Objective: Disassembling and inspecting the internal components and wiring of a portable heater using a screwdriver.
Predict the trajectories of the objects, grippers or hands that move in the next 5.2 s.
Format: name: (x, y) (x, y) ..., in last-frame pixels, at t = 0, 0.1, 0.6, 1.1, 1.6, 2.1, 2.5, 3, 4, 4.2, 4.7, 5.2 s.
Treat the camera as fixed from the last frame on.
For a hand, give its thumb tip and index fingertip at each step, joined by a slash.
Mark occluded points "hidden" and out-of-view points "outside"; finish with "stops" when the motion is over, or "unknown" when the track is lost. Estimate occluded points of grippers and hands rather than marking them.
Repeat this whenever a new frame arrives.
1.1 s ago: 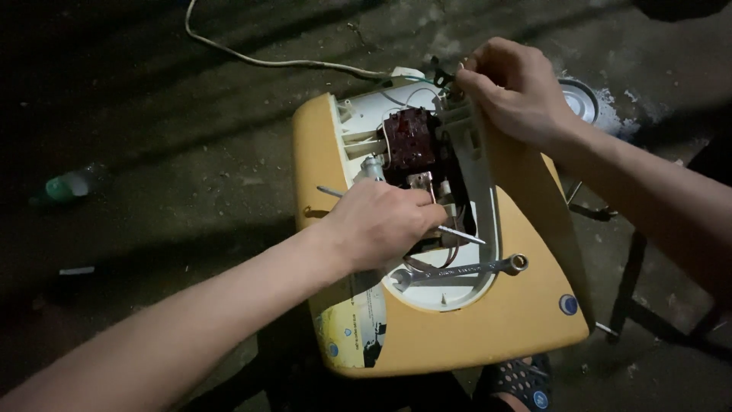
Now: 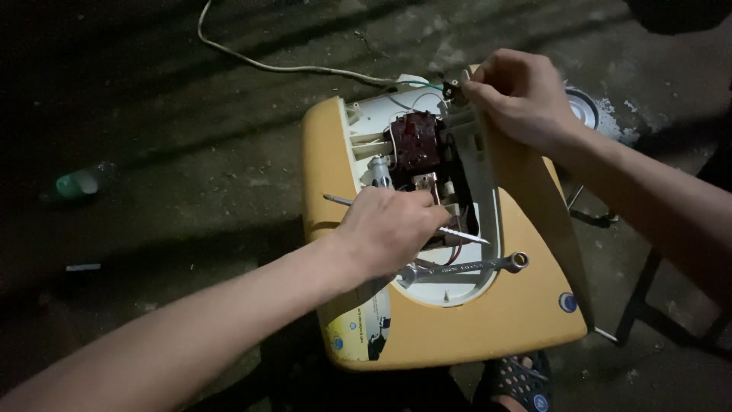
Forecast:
thin metal screwdriver shaft: (405, 219) (404, 220) (390, 196) (398, 117) (376, 104) (367, 109) (362, 101) (358, 92) (379, 143) (389, 167) (392, 161) (401, 164)
small black pronged bracket: (451, 89) (451, 88) (449, 90) (450, 97) (437, 115) (453, 101) (461, 80) (436, 118) (419, 167) hidden hidden hidden
left hand: (419, 219)/(429, 219) (426, 217)/(421, 221) (434, 192)/(419, 198) (409, 139)/(418, 132) (402, 114)/(415, 106) (354, 112)/(376, 100) (350, 97)/(371, 78) (385, 55)/(404, 34) (402, 143)/(403, 133) (404, 166)/(417, 159) (423, 152)/(425, 158) (425, 154)/(436, 153)
right hand: (471, 89)/(477, 94) (472, 86)/(478, 93) (472, 91)/(479, 94) (472, 102)/(471, 97) (458, 120)/(464, 115) (476, 112)/(493, 101) (481, 93)/(495, 79) (454, 142)/(454, 128) (437, 165)/(441, 167) (442, 168)/(439, 160) (446, 151)/(440, 143) (445, 148)/(442, 142)

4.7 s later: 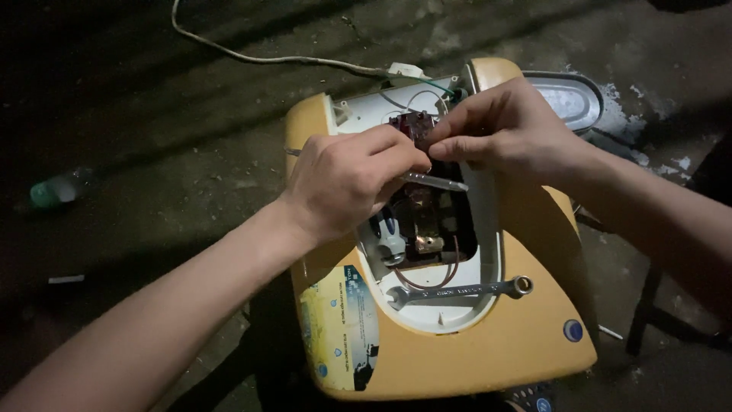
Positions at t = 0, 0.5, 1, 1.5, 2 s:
thin metal screwdriver shaft: (383, 172) (392, 176) (393, 158) (396, 155) (395, 134)
left hand: (416, 162)/(419, 167) (418, 166)/(430, 163) (416, 166)/(427, 152) (422, 155)/(429, 146) (428, 140)/(417, 123)
right hand: (442, 156)/(435, 147) (441, 153)/(438, 147) (446, 148)/(436, 141) (446, 141)/(438, 137) (441, 120)/(435, 117)

